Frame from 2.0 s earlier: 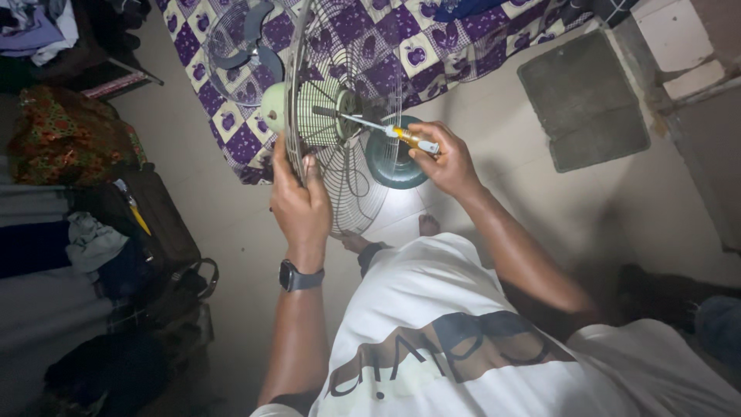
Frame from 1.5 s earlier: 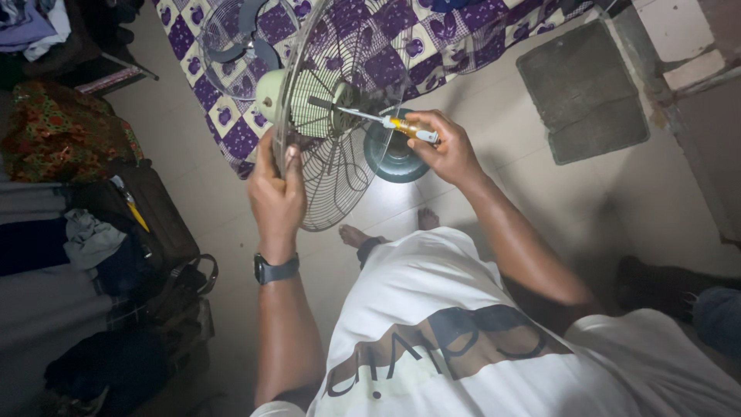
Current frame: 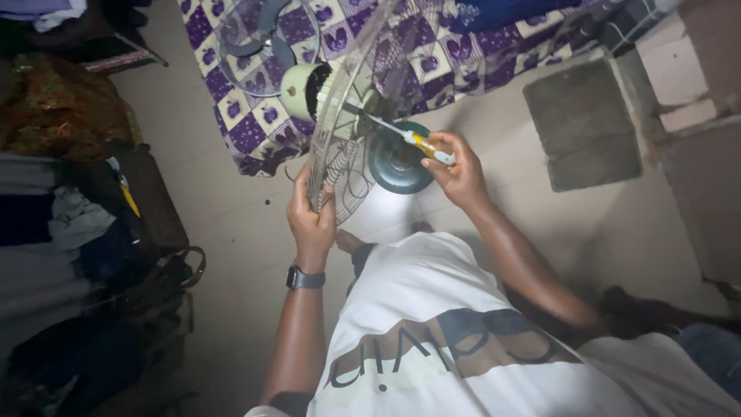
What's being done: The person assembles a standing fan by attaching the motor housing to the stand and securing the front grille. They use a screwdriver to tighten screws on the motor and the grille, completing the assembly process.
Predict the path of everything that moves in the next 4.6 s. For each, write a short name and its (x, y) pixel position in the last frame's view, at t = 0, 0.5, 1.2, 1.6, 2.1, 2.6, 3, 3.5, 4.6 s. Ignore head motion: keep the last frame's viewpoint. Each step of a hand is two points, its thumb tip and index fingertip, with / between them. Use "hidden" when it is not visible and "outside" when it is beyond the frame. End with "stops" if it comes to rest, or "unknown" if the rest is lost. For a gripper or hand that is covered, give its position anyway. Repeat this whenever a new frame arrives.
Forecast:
left hand: (328, 185)/(310, 160) (325, 181)/(314, 164) (332, 186)/(314, 163) (332, 189)/(313, 164) (314, 198)/(301, 158) (317, 186)/(307, 163) (327, 192)/(309, 166) (331, 192)/(309, 169) (324, 194)/(312, 170)
right hand: (424, 159)/(431, 135) (425, 159)/(439, 141) (435, 137)/(434, 131) (436, 140)/(432, 134) (431, 143)/(439, 129) (425, 157)/(438, 140) (429, 145)/(426, 147) stops

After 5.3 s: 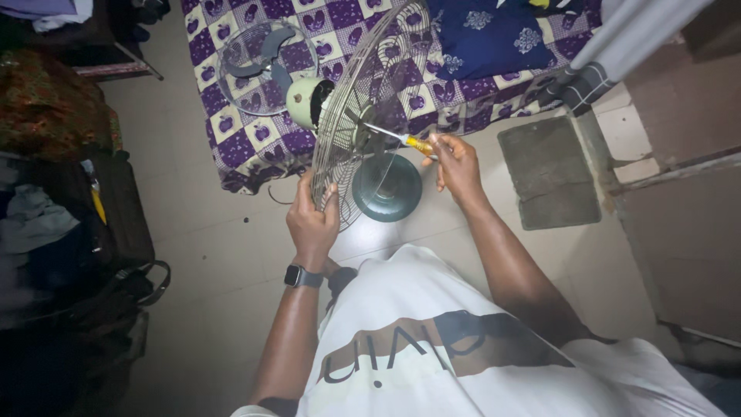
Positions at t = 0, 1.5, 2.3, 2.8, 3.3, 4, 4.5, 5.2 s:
yellow-handled screwdriver: (408, 140) (397, 115) (221, 137) (195, 99) (202, 93) (265, 90) (276, 100) (222, 103)
green standing fan with wire rear grille: (345, 116) (363, 120) stops
left hand: (333, 186)/(314, 168) (243, 243)/(225, 216) (99, 240)/(83, 219) (91, 165)/(76, 141) (104, 115)/(108, 95) (191, 77)/(198, 73) (201, 76)/(209, 74) (161, 79)/(169, 76)
right hand: (434, 141)/(428, 142) (420, 160)/(414, 138) (229, 156)/(225, 142) (195, 110)/(196, 108) (192, 95)/(198, 101) (257, 90)/(269, 88) (270, 102)/(279, 101) (214, 103)/(213, 104)

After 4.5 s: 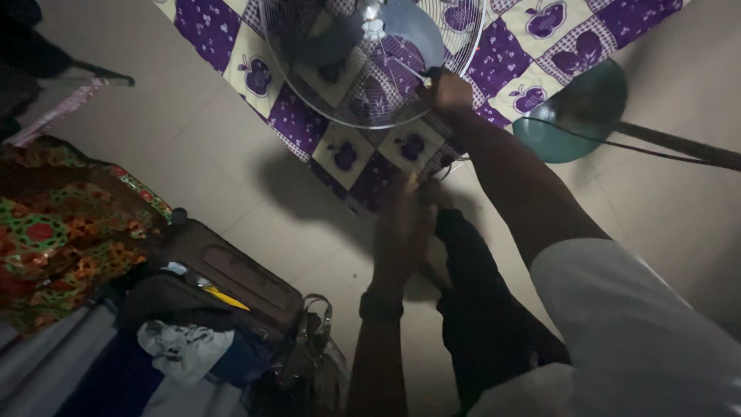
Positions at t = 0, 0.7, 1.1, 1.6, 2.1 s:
yellow-handled screwdriver: (425, 80) (500, 241) outside outside outside
left hand: (432, 207)/(412, 172) (479, 343)/(472, 315) outside outside outside
right hand: (419, 92)/(428, 77) (487, 250)/(476, 246) outside outside outside

